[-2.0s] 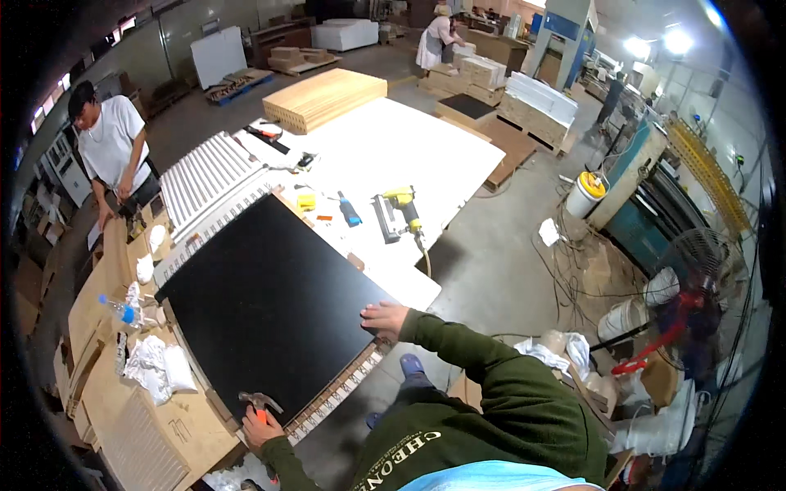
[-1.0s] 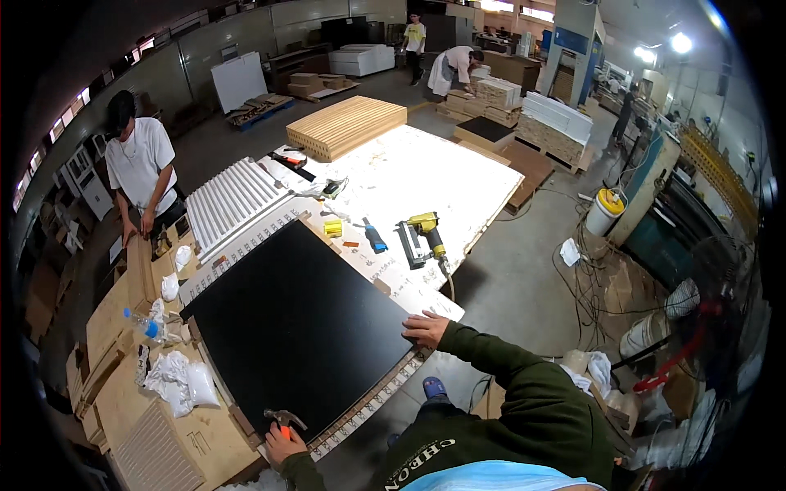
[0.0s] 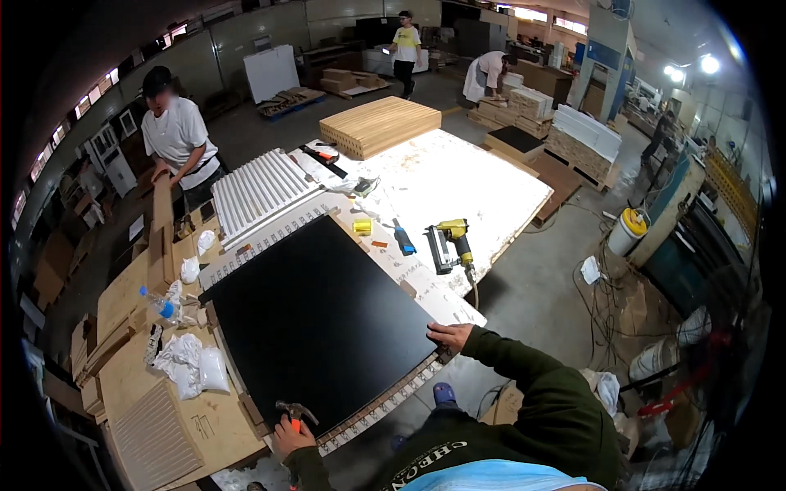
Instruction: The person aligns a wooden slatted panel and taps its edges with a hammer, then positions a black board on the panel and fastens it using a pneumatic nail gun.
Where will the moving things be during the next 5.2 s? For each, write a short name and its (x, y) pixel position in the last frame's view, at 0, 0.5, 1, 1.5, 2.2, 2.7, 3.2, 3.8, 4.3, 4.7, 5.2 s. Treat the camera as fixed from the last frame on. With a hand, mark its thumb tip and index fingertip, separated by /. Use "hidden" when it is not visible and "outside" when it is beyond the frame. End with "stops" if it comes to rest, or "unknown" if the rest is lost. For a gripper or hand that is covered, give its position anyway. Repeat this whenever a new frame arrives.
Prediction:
claw hammer with orange and black handle: (295, 425) (296, 421) (329, 403) (311, 395) (302, 382) (303, 383) (318, 390) (372, 349) (470, 297) (482, 283) (475, 285)
left hand: (301, 425)/(285, 417) (303, 421)/(286, 413) (336, 401)/(319, 392) (320, 392)/(305, 382) (313, 382)/(296, 374) (313, 382)/(297, 372) (327, 392)/(311, 382) (383, 348)/(378, 343) unknown
right hand: (449, 342)/(431, 332) (446, 340)/(432, 329) (444, 354)/(428, 341) (433, 342)/(424, 323) (439, 366)/(440, 352) (422, 360)/(427, 341) (432, 366)/(437, 345) (415, 374)/(407, 351) (466, 288)/(465, 280) (474, 272)/(471, 266) (467, 270)/(464, 265)

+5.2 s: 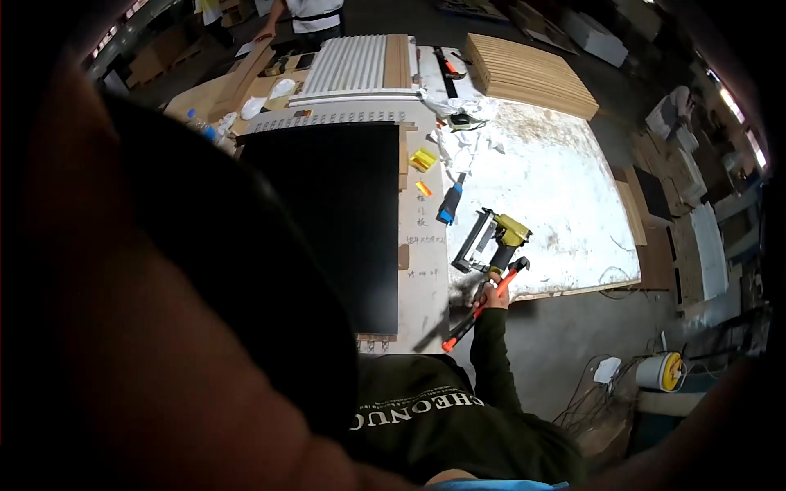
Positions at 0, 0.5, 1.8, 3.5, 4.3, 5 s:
claw hammer with orange and black handle: (484, 304) hidden hidden (482, 303) (471, 248) (467, 230)
right hand: (490, 285)/(494, 276) (491, 292)/(495, 284) (496, 296)/(500, 286) (478, 286)/(481, 277) (471, 236)/(490, 223) (490, 268)/(524, 256)

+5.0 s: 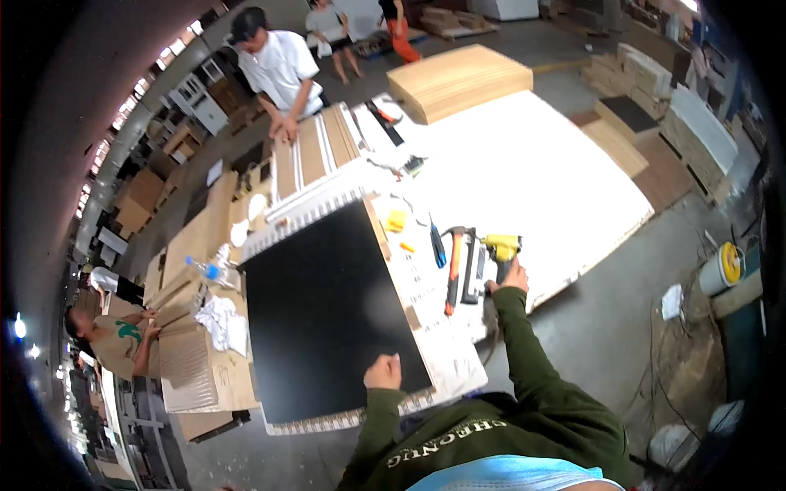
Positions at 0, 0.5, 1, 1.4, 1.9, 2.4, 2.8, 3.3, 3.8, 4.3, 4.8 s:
yellow pneumatic nail gun: (491, 260) (534, 269) (410, 352) (286, 426) (292, 434) (320, 419) (317, 383) (353, 284) (364, 271) (364, 272) (344, 278)
left hand: (398, 356)/(392, 365) (397, 348)/(393, 353) (384, 394)/(360, 366) (306, 438)/(270, 420) (304, 450)/(273, 442) (270, 433)/(276, 408) (322, 395)/(327, 386) (346, 296)/(342, 295) (356, 283)/(354, 285) (355, 286)/(354, 288) (342, 293)/(339, 294)
right hand: (492, 285)/(518, 258) (535, 284)/(537, 275) (439, 345)/(441, 325) (329, 395)/(335, 398) (334, 405)/(340, 413) (347, 411)/(350, 408) (351, 426)/(325, 400) (384, 303)/(387, 289) (386, 303)/(386, 292) (386, 306)/(387, 295) (380, 302)/(382, 291)

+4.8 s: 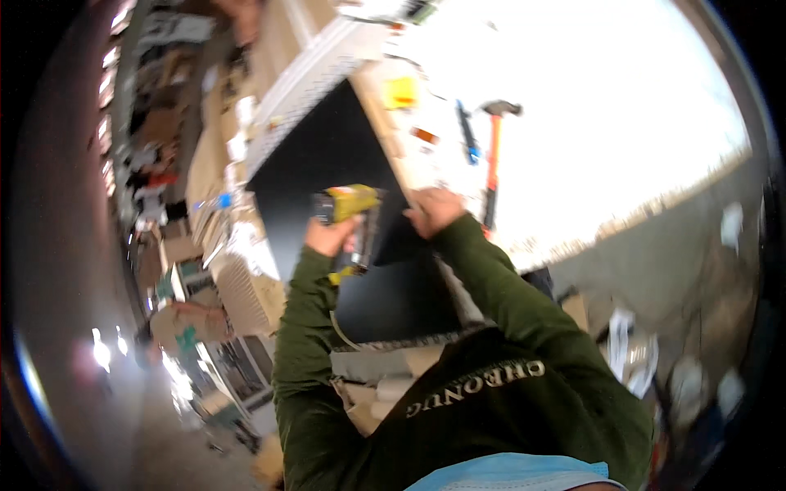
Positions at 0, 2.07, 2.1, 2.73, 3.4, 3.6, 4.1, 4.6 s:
yellow pneumatic nail gun: (350, 216) (268, 270) (269, 276) (301, 355) (300, 344) stops
left hand: (358, 220)/(356, 218) (272, 267)/(273, 267) (273, 273)/(275, 273) (307, 358)/(305, 349) (304, 350)/(304, 343) stops
right hand: (413, 213)/(415, 196) (424, 196)/(453, 173) (425, 196)/(452, 170) (394, 231)/(402, 189) (455, 281)/(497, 262) (471, 277)/(507, 261) (475, 278)/(505, 267) (474, 280)/(505, 270)

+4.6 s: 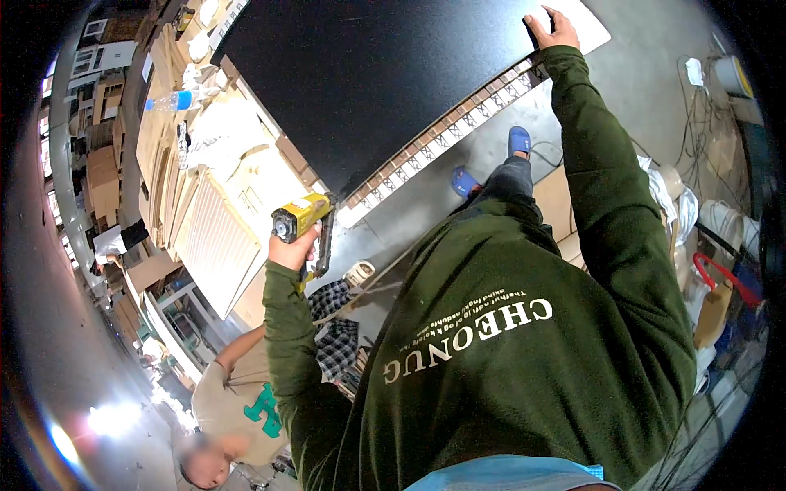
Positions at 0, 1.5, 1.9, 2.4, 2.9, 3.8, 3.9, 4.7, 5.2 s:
yellow pneumatic nail gun: (306, 225) (322, 202) (326, 198) (332, 189) (342, 177) (351, 160) (352, 158) (368, 147) (375, 136)
left hand: (318, 227)/(314, 219) (335, 210)/(327, 200) (339, 210)/(328, 196) (345, 200)/(330, 188) (355, 187)/(346, 172) (367, 170)/(353, 156) (366, 170)/(354, 157) (383, 161)/(372, 142) (390, 148)/(378, 134)

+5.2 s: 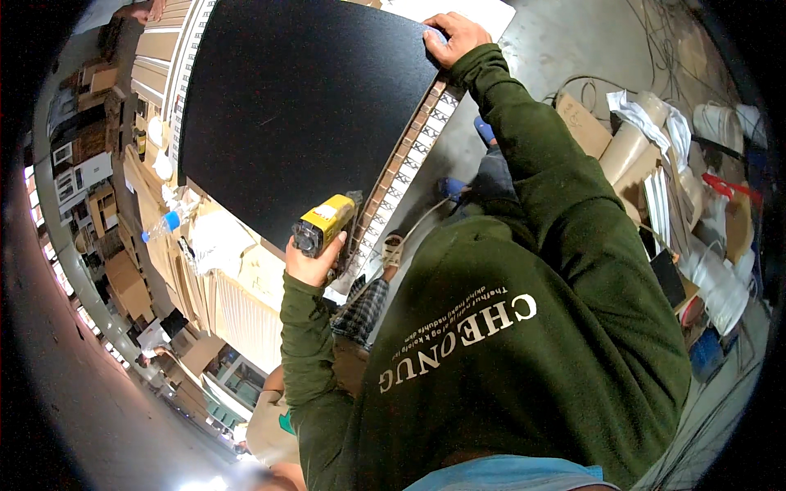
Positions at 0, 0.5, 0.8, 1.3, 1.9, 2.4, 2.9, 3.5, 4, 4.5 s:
yellow pneumatic nail gun: (328, 227) (330, 218) (333, 213) (335, 215) (341, 200) (346, 190) (347, 187) (357, 166) (364, 148) (363, 149)
left hand: (342, 235)/(330, 221) (348, 229)/(336, 218) (348, 220)/(340, 214) (349, 223)/(338, 217) (358, 208)/(346, 199) (365, 199)/(352, 189) (364, 198)/(347, 185) (376, 173)/(357, 163) (388, 156)/(370, 149) (384, 157)/(366, 145)

